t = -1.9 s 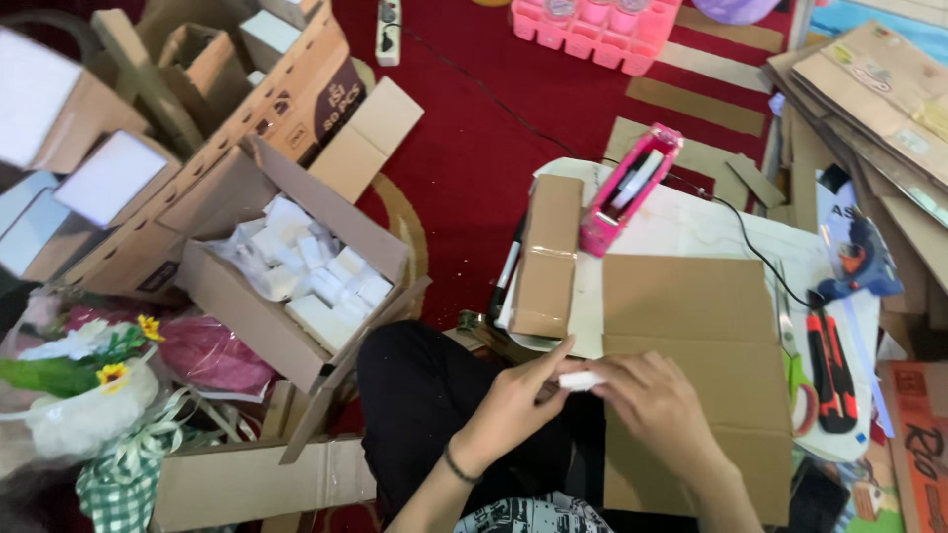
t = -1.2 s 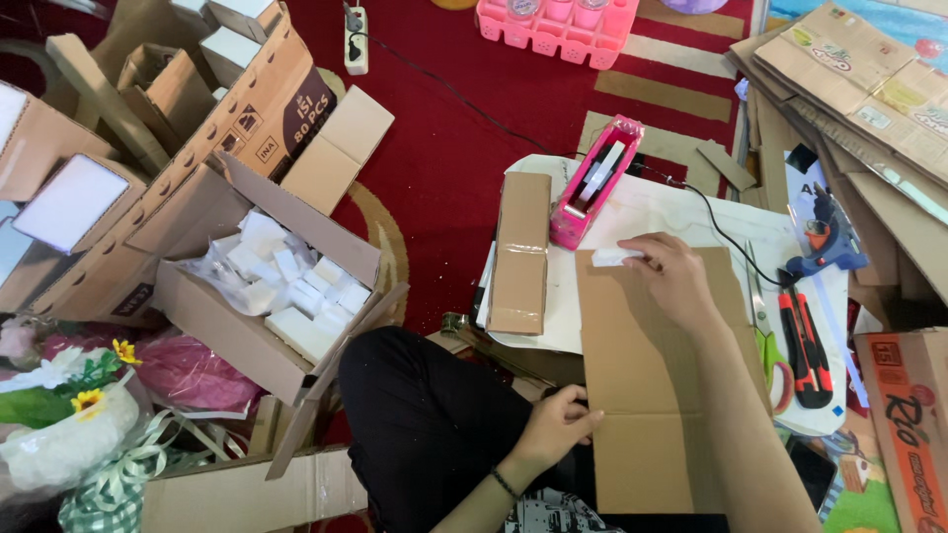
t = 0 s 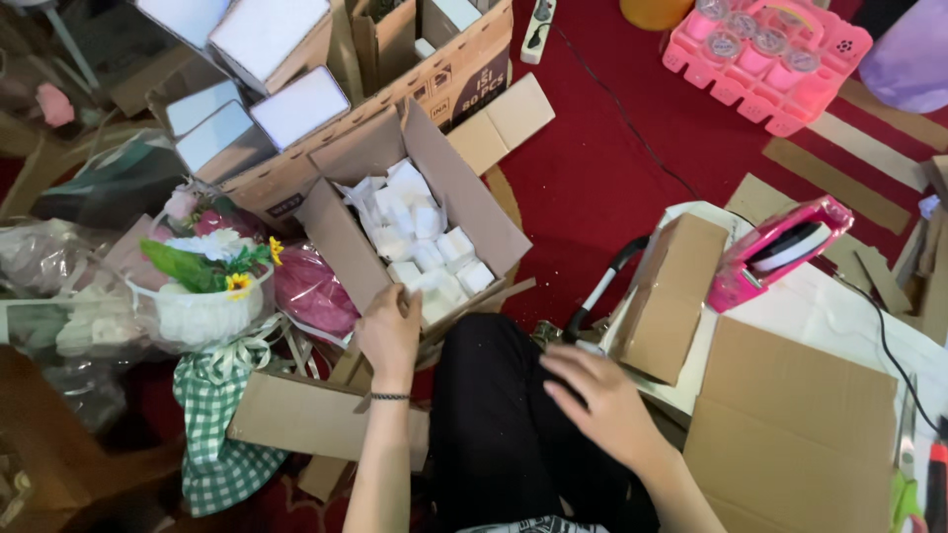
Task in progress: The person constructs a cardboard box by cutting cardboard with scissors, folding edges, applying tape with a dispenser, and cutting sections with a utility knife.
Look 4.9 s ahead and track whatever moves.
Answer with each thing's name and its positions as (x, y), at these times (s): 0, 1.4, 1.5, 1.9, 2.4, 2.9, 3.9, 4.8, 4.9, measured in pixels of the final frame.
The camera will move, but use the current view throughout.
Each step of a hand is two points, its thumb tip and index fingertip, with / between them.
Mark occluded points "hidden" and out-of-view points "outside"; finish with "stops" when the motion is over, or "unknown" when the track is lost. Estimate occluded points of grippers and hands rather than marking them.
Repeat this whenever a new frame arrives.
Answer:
square white foam block: hidden (406, 195) (404, 196) (500, 288) (708, 365) (767, 326) (751, 330) (766, 333) (773, 336)
creased brown cardboard sheet: (789, 440) (789, 440) (789, 440) (789, 440) (789, 440) (789, 440) (762, 492) stops
left hand: (417, 294)/(404, 295) (398, 204)/(386, 164) (395, 204)/(381, 165) (489, 300)/(486, 266) (604, 375)/(600, 337) (691, 436)/(679, 425) (686, 455)/(674, 458) (680, 451)/(667, 434) (679, 452)/(670, 432)
right hand: (547, 388)/(542, 359) (538, 386)/(530, 371) (535, 382)/(526, 369) (550, 367)/(552, 339) (714, 400)/(733, 376) (795, 333)/(781, 323) (774, 337)/(764, 323) (793, 350)/(785, 330) (802, 353)/(794, 328)

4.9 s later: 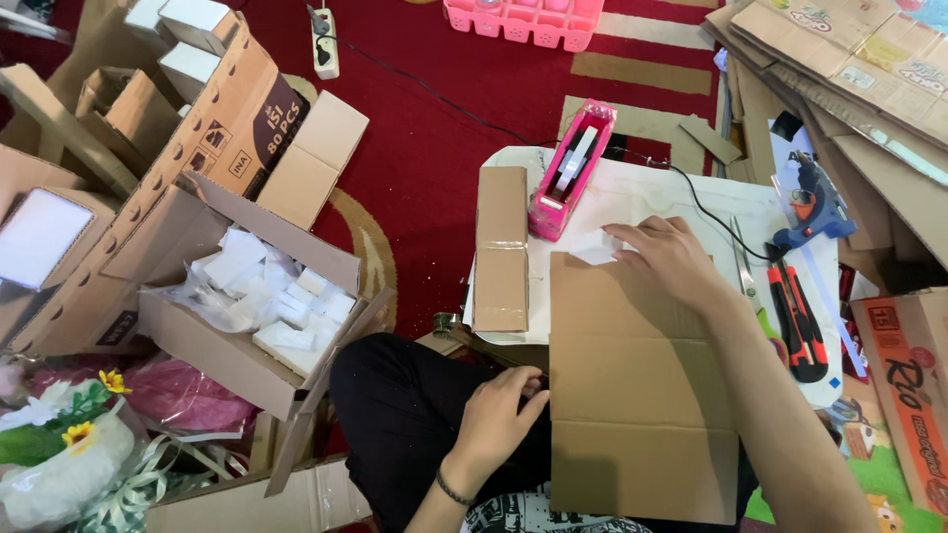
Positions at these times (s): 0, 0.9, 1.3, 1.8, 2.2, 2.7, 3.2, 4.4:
square white foam block: (595, 247) (631, 253) (653, 253) (667, 258) (698, 260) (692, 233) (684, 203) (675, 224)
green-handled scissors: (758, 308) (758, 308) (758, 308) (758, 308) (758, 308) (758, 308) (755, 314) (836, 409)
left hand: (545, 394)/(539, 377) (621, 258)/(622, 237) (639, 257)/(649, 238) (645, 264)/(663, 264) (694, 263)/(695, 264) (687, 254)/(711, 253) (706, 211)/(705, 173) (655, 278)/(645, 246)
right hand: (622, 252)/(609, 232) (639, 271)/(643, 253) (714, 256)/(721, 226) (815, 299)/(814, 279) (841, 336)/(839, 315) (809, 369)/(814, 350) (742, 347)/(776, 327) (799, 453)/(791, 409)

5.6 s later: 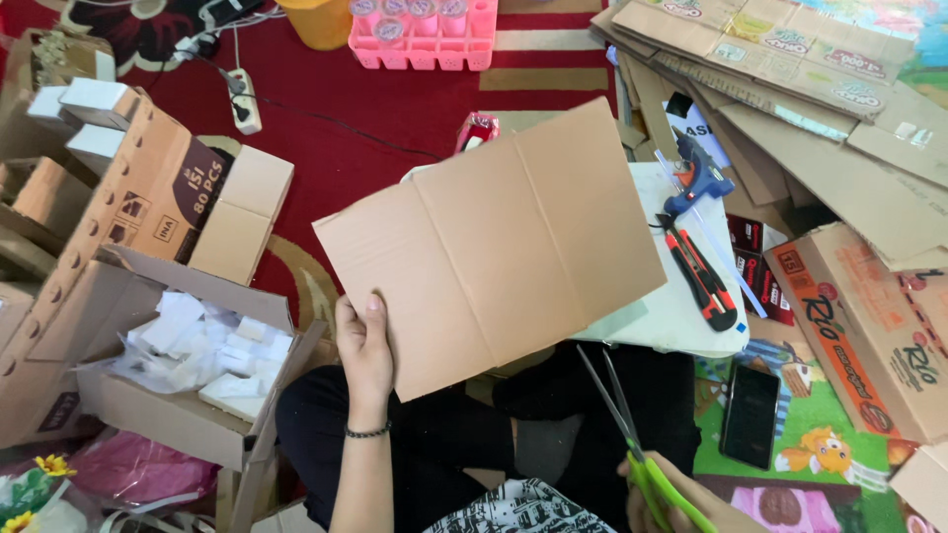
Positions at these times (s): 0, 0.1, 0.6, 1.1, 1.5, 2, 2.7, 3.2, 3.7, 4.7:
creased brown cardboard sheet: (493, 249) (495, 247) (511, 270) (506, 272) (502, 272) (501, 275) (512, 261) (507, 258) (646, 253) (683, 397)
green-handled scissors: (635, 453) (626, 442) (602, 394) (598, 384) (593, 382) (590, 387) (717, 402) (677, 378) (664, 344) (638, 270)
left hand: (373, 301)/(373, 295) (372, 302)/(373, 294) (379, 312)/(380, 303) (356, 330)/(387, 309) (335, 337)/(383, 311) (354, 326)/(379, 312) (373, 318)/(391, 304) (377, 316)/(387, 297) (547, 402)/(550, 378) (561, 256)/(546, 223)
right hand: (667, 503)/(617, 470) (652, 490)/(605, 455) (617, 443)/(585, 403) (609, 429)/(581, 395) (608, 427)/(576, 393) (607, 431)/(572, 395) (720, 449)/(715, 404) (670, 418)/(683, 377) (694, 383)/(700, 368) (762, 379)/(758, 351)

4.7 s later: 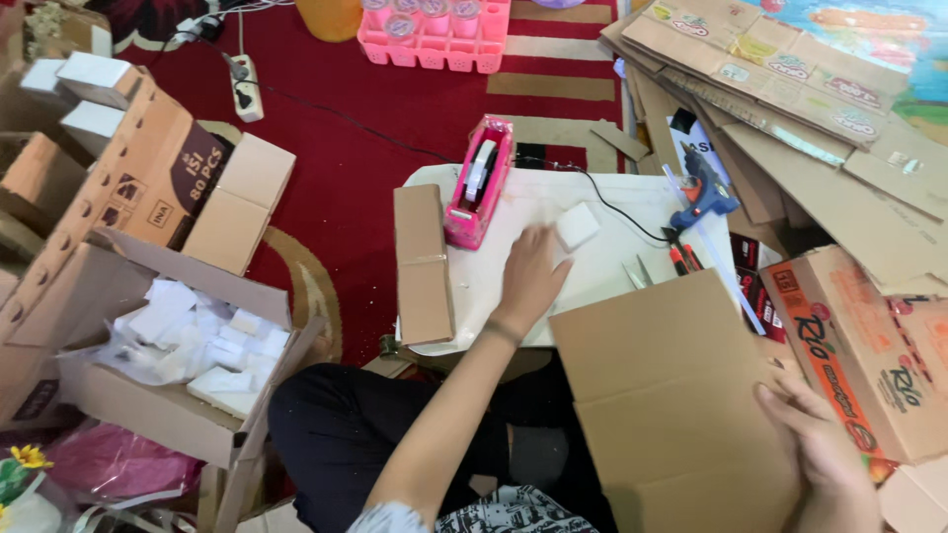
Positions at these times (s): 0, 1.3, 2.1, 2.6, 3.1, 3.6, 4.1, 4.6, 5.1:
square white foam block: (576, 227) (544, 286) (539, 267) (539, 273) (543, 266) (540, 275) (526, 277) stops
creased brown cardboard sheet: (681, 407) (638, 382) stops
left hand: (570, 262)/(557, 229) (546, 308)/(522, 260) (542, 310)/(507, 255) stops
right hand: (763, 392)/(759, 365) (546, 313)/(545, 273) (551, 259)/(538, 258) (549, 265)/(536, 265) (561, 263)/(549, 249) (533, 278)/(519, 255) (522, 280)/(506, 259) (523, 286)/(509, 266) (529, 287)/(521, 273)

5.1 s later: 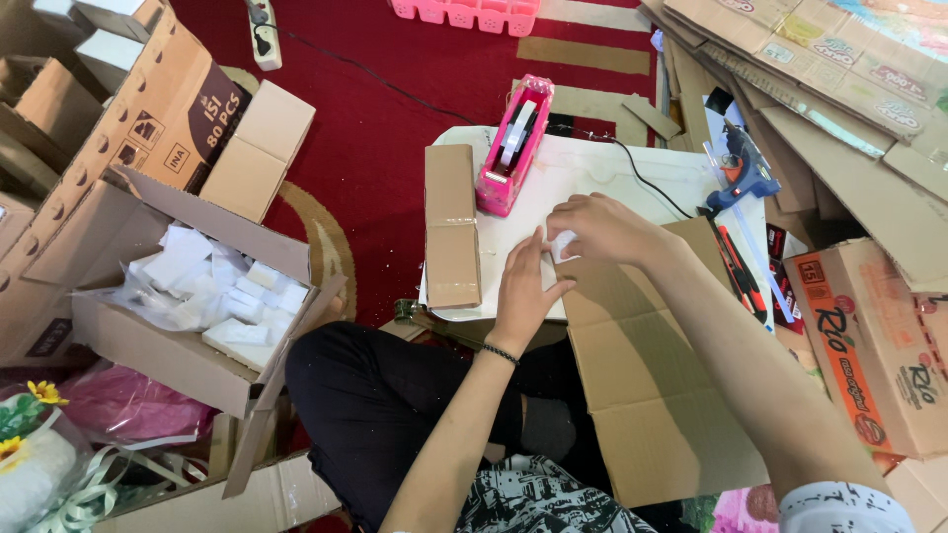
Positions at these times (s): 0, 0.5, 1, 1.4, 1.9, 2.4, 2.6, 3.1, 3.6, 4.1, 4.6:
square white foam block: (563, 246) (565, 249) (578, 246) (603, 237) (624, 234) (631, 235) (627, 236) (656, 227) (676, 225) (696, 216) (704, 218)
left hand: (574, 285)/(538, 227) (573, 286)/(538, 228) (571, 259)/(560, 232) (589, 252)/(577, 231) (605, 248)/(582, 220) (598, 254)/(594, 223) (597, 254)/(592, 220) (628, 243)/(624, 209) (642, 238)/(642, 220) (659, 232)/(661, 196) (661, 237)/(662, 214)
right hand: (564, 258)/(557, 243) (566, 262)/(562, 245) (573, 263)/(573, 243) (598, 249)/(603, 232) (623, 247)/(630, 228) (628, 245)/(633, 228) (629, 241)/(633, 229) (662, 243)/(664, 225) (693, 220)/(699, 196) (683, 229)/(680, 212) (700, 235)/(702, 217)

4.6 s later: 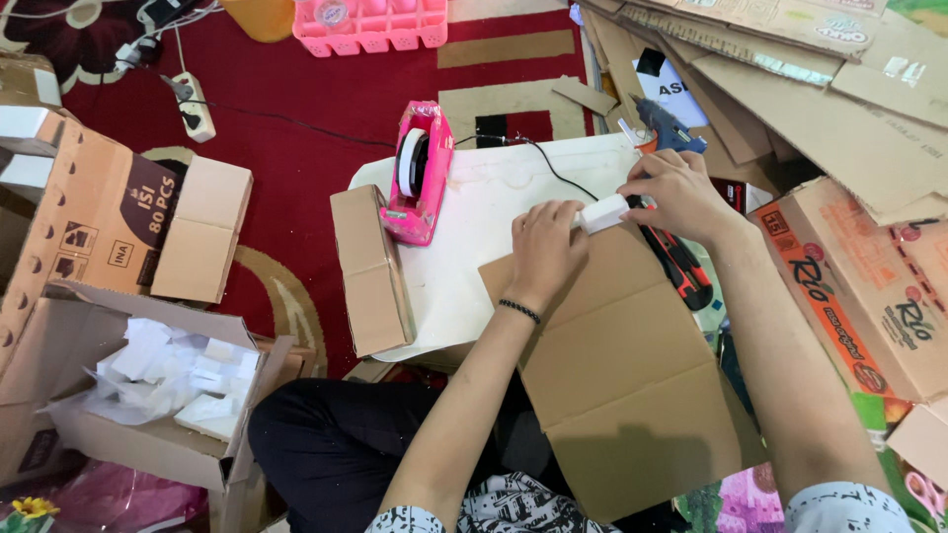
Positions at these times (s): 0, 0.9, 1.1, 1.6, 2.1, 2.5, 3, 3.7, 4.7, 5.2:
square white foam block: (603, 213) (598, 177) (539, 204) (518, 212) (518, 212) (518, 212) (518, 212) (518, 212) hidden hidden
creased brown cardboard sheet: (619, 363) (613, 360) (598, 370) (486, 363) (466, 339) (463, 327) (415, 301) (393, 284) (438, 290) (457, 281)
green-handled scissors: hidden hidden hidden (654, 317) (654, 317) (648, 312) (651, 315) (571, 431) (531, 405) (546, 404)
left hand: (584, 232)/(581, 209) (565, 293)/(529, 248) (544, 354)/(511, 309) (381, 400)/(372, 359) (363, 373)/(353, 347) (357, 361)/(347, 337) (312, 356)/(302, 332) (298, 347)/(283, 314) (311, 351)/(303, 318) (320, 348)/(308, 317)
right hand: (627, 220)/(626, 201) (609, 197)/(614, 165) (565, 209)/(565, 185) (696, 251)/(691, 249) (662, 269)/(694, 240) (635, 349)/(654, 307) (651, 362)/(668, 314) (600, 461)/(549, 439) (555, 458)/(510, 406) (558, 464)/(527, 398)

